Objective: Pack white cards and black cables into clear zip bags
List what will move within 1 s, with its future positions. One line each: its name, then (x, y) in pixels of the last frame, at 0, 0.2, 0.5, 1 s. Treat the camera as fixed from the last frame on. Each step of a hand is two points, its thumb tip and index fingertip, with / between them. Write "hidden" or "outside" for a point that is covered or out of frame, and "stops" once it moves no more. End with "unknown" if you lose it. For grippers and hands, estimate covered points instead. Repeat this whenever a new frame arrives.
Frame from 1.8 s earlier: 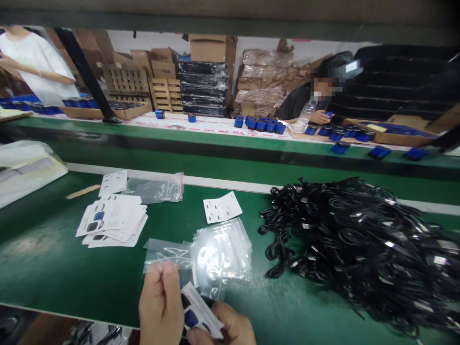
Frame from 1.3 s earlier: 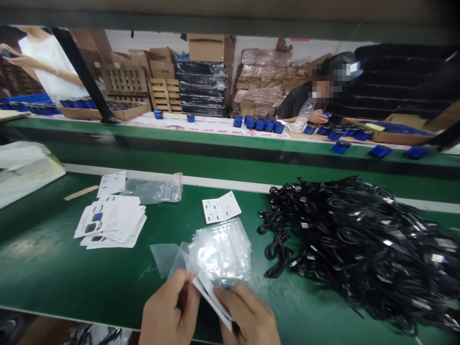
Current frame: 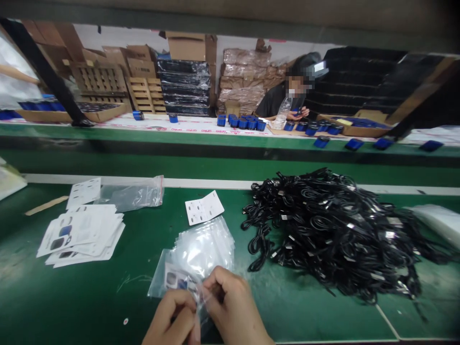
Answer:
white printed card: (182, 282) (179, 276) (183, 273) (184, 268)
coiled black cable: (259, 250) (259, 250) (251, 256) (206, 285)
right hand: (205, 294)/(200, 300) (243, 278)/(227, 266) (261, 258)/(250, 257) (215, 293)/(205, 302)

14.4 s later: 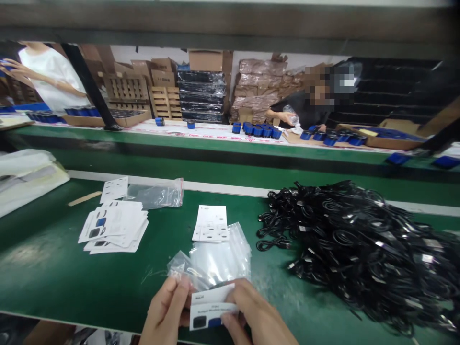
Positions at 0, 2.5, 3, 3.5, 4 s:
clear zip bag: (188, 273) hidden (207, 292) (206, 279) (203, 273)
white printed card: (213, 307) hidden (206, 289) (203, 276) (203, 271)
coiled black cable: (274, 244) (274, 244) (274, 244) (268, 251) (243, 308)

